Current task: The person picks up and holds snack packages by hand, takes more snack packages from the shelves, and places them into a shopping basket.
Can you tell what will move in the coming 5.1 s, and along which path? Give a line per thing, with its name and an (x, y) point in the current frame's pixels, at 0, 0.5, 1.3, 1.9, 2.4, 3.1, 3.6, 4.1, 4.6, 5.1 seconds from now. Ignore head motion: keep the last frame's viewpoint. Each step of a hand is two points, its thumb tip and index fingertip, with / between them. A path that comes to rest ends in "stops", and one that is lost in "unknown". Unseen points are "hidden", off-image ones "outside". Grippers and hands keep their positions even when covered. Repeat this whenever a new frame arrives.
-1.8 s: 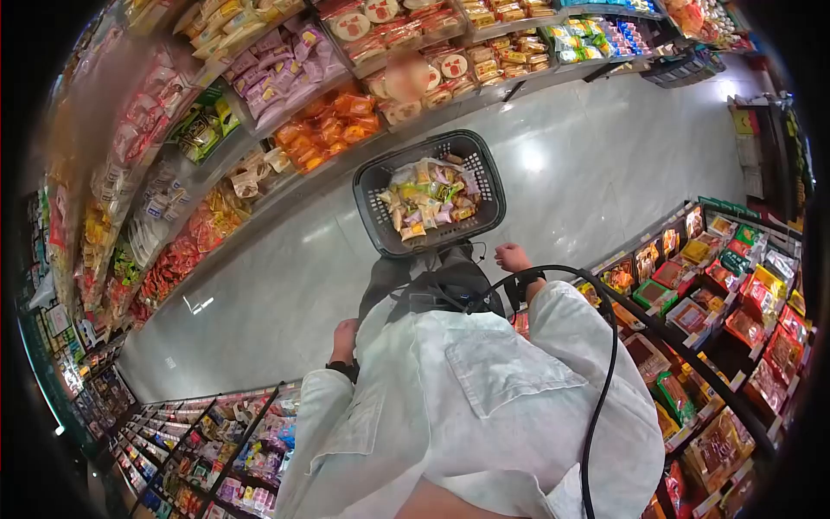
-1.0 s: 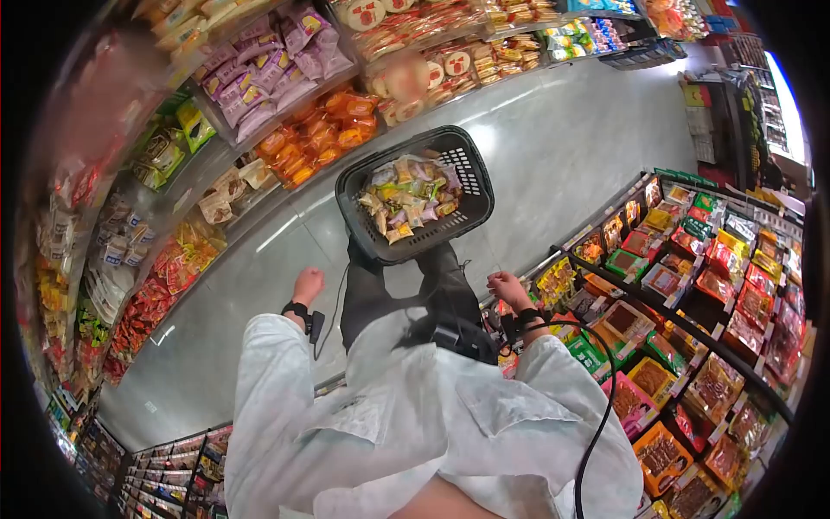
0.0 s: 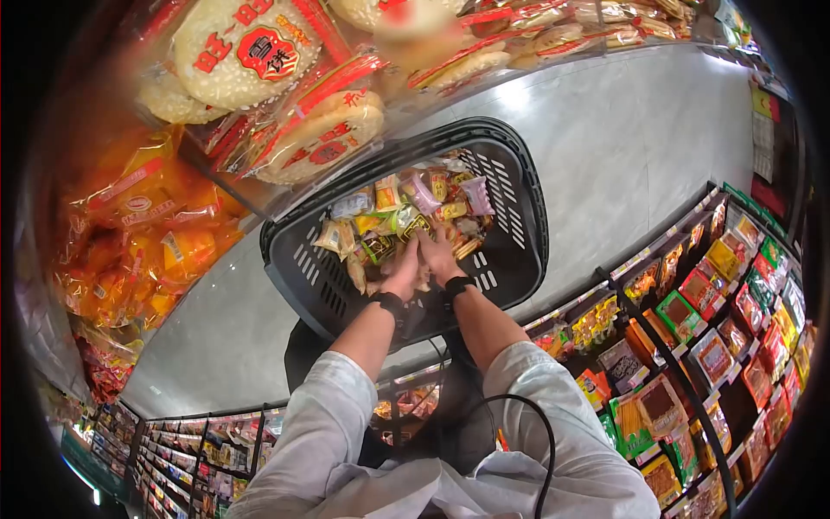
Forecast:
green and black snack packet: (409, 221) (404, 313) hidden outside outside outside hidden hidden hidden hidden
beige and orange snack packet: hidden (409, 390) hidden outside outside outside outside hidden hidden hidden
left hand: (417, 237)/(411, 239) (411, 350)/(411, 315) unknown
right hand: (417, 232)/(433, 221) (431, 331)/(437, 302) unknown

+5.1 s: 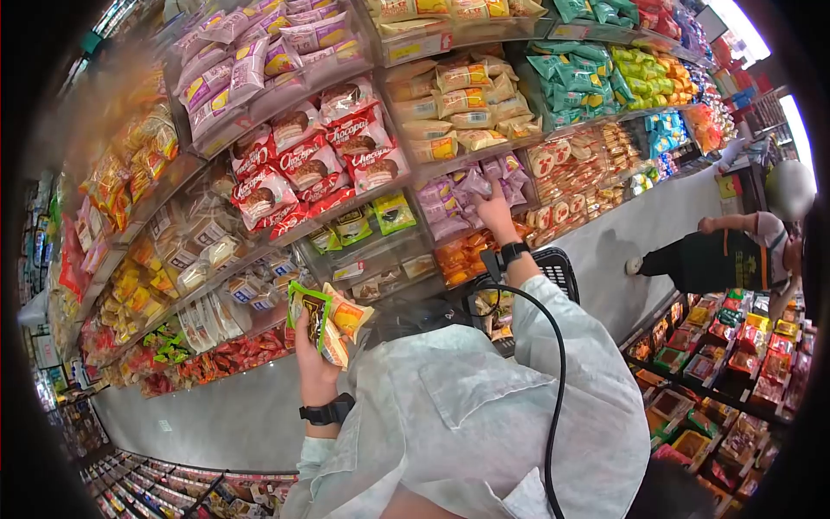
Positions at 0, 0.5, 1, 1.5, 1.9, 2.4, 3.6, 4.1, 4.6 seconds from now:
green and black snack packet: (310, 314) (314, 311) (312, 306) (321, 300) (335, 308) (342, 306) (300, 300) (296, 321) (289, 336)
light purple snack packet: (475, 184) (477, 201) hidden hidden hidden hidden hidden hidden hidden
beige and orange snack packet: (348, 313) (351, 311) (350, 306) (359, 297) (377, 290) (383, 261) (419, 159) hidden hidden
beige and orange snack packet: (333, 345) (339, 345) (340, 338) (350, 329) (361, 340) (368, 341) (345, 303) (420, 165) (429, 125)
left hand: (302, 308)/(331, 291) (306, 308)/(334, 291) (303, 303)/(324, 284) (309, 298)/(331, 282) (324, 304)/(341, 294) (335, 305)/(349, 294) (286, 297)/(313, 274) (282, 321)/(303, 297) (280, 337)/(287, 316)
right hand: (473, 196)/(485, 179) (470, 210)/(480, 195) (445, 235)/(448, 218) (379, 302)/(369, 281) (388, 288)/(382, 273) (398, 263)/(398, 238) (368, 308)/(358, 280) (432, 189)/(433, 160) (437, 136)/(434, 114)

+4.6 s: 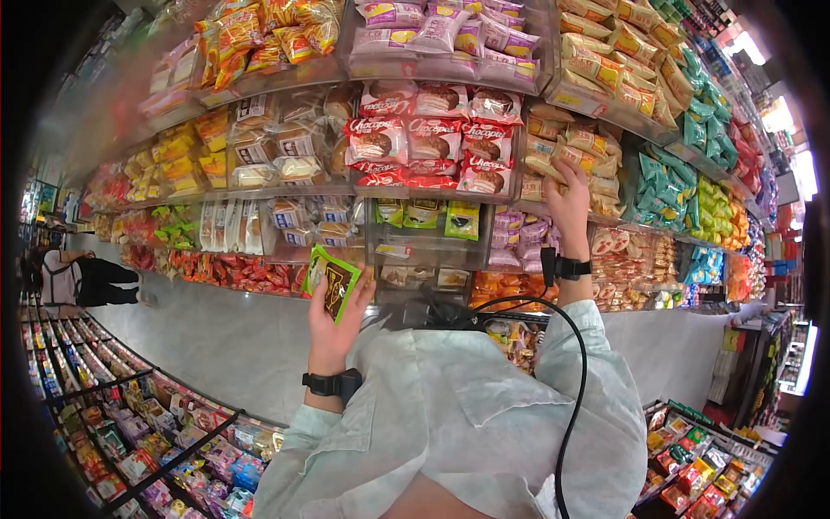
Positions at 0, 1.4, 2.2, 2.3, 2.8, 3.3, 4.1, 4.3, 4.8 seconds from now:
green and black snack packet: (333, 282) (338, 278) (403, 295) (403, 296) (415, 286) (415, 279) (419, 275) stops
beige and orange snack packet: (547, 167) (540, 191) hidden hidden hidden hidden hidden hidden hidden
left hand: (325, 278)/(342, 262) (329, 279)/(346, 270) (415, 302)/(416, 281) (416, 308)/(417, 283) (419, 305)/(416, 283) (406, 295)/(412, 280) (407, 286)/(415, 269) (408, 285)/(417, 269) (402, 281)/(410, 265)
right hand: (550, 180)/(556, 161) (559, 178)/(563, 171) (433, 263)/(428, 244) (419, 276)/(410, 249) (428, 273)/(429, 256) (432, 262)/(432, 246) (446, 252)/(446, 239) (449, 250)/(449, 239) (444, 243)/(441, 235)

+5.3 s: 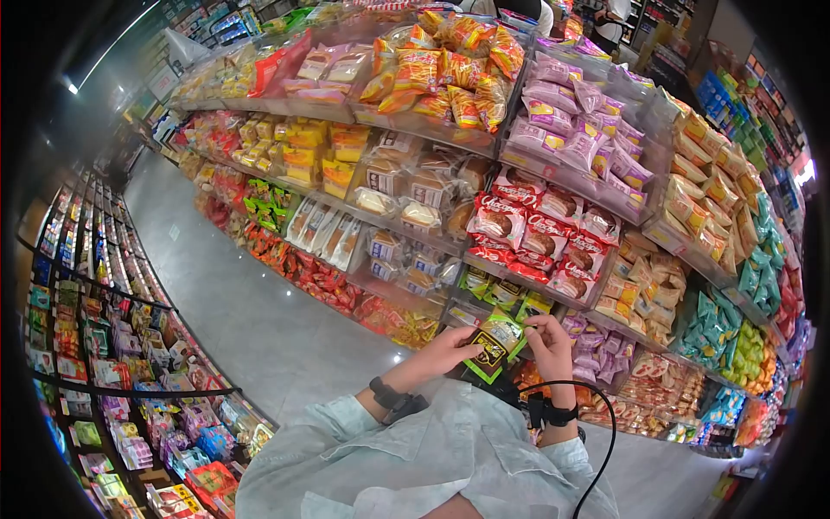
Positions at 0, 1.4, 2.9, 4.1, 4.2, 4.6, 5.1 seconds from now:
green and black snack packet: (494, 345) (493, 345) (484, 342) (537, 314) (543, 314) (535, 310) (535, 310)
left hand: (481, 348)/(490, 339) (476, 350)/(484, 338) (469, 346)/(474, 337) (436, 333)/(435, 319) (431, 334)/(432, 320) (430, 336)/(433, 322) (414, 331)/(420, 320)
right hand: (528, 330)/(528, 323) (530, 340)/(523, 329) (522, 345)/(517, 346) (537, 331)/(534, 330) (543, 327)/(540, 326) (526, 337)/(524, 330) (524, 322)/(532, 317)

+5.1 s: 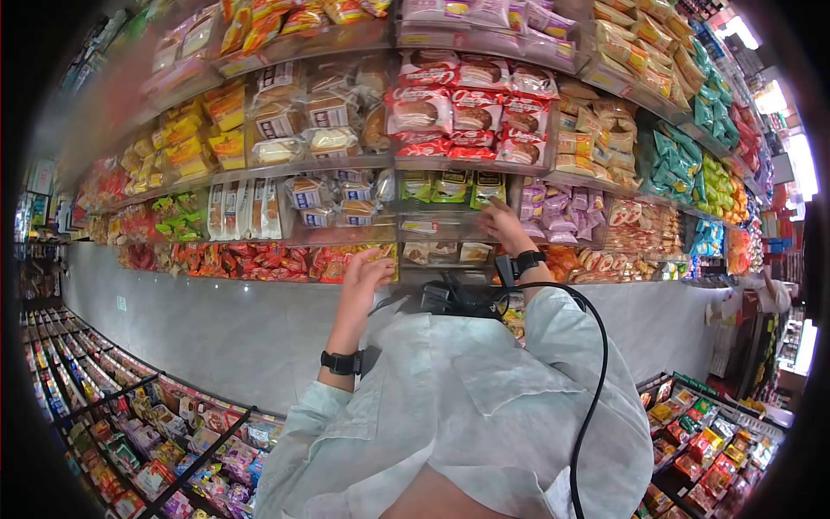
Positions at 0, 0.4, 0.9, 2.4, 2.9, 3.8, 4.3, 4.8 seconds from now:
green and black snack packet: hidden hidden hidden hidden (516, 330) (544, 345) (600, 354) (558, 389)
light purple snack packet: hidden hidden hidden hidden (515, 336) (536, 351) (582, 370) (576, 387)
pair of beige and orange snack packets: hidden hidden hidden hidden (498, 316) (525, 337) (592, 345) (531, 390)
left hand: (378, 264)/(378, 250) (358, 273)/(363, 269) (386, 243)/(392, 244) (536, 320)/(531, 320) (507, 327)/(491, 310) (528, 333)/(526, 337) (599, 342)/(595, 351) (538, 391)/(538, 392)
right hand: (485, 208)/(489, 199) (494, 247)/(488, 240) (510, 370)/(508, 373) (528, 382)/(523, 383) (514, 327)/(521, 340) (546, 348)/(546, 343) (602, 359)/(594, 345) (557, 405)/(565, 375)

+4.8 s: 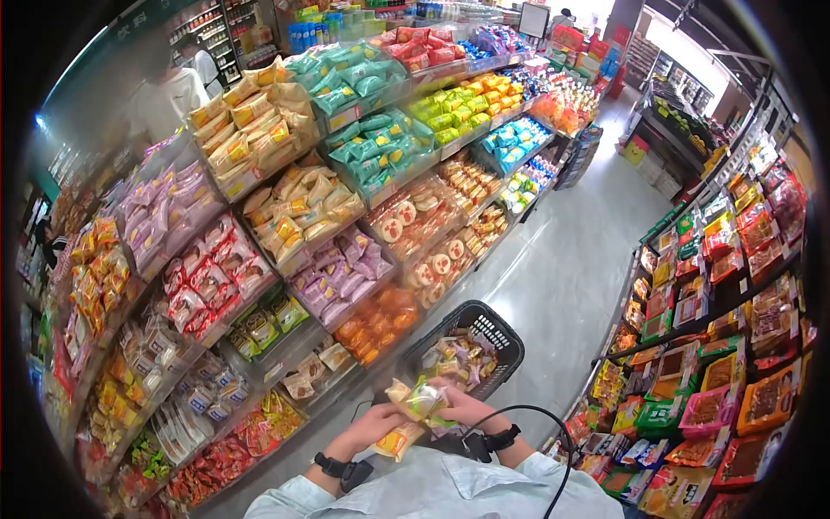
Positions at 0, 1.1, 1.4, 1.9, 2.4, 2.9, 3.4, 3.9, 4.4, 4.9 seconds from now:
green and black snack packet: (427, 401) (284, 394) (267, 383) (274, 381) (290, 392) (256, 417) (245, 437) (254, 429) (287, 416) (277, 393)
light purple snack packet: (444, 385) (294, 389) (279, 374) (286, 370) (301, 374) (259, 397) (250, 422) (262, 415) (296, 389) (294, 373)
pair of beige and orange snack packets: (399, 422) (264, 394) (250, 378) (264, 384) (272, 390) (240, 411) (233, 423) (238, 420) (264, 417) (259, 424)
left hand: (403, 418)/(413, 418) (254, 386)/(265, 381) (235, 377)/(258, 370) (279, 388)/(276, 378) (288, 393)/(284, 382) (251, 417)/(250, 402) (241, 436)/(243, 417) (251, 430)/(247, 411) (279, 418)/(271, 406) (252, 416)/(259, 410)
right hand: (435, 414)/(423, 386) (292, 411)/(279, 379) (273, 397)/(267, 366) (286, 396)/(272, 365) (307, 400)/(289, 373) (263, 424)/(251, 387) (249, 444)/(246, 413) (261, 439)/(256, 412) (297, 413)/(286, 395) (287, 393)/(283, 374)

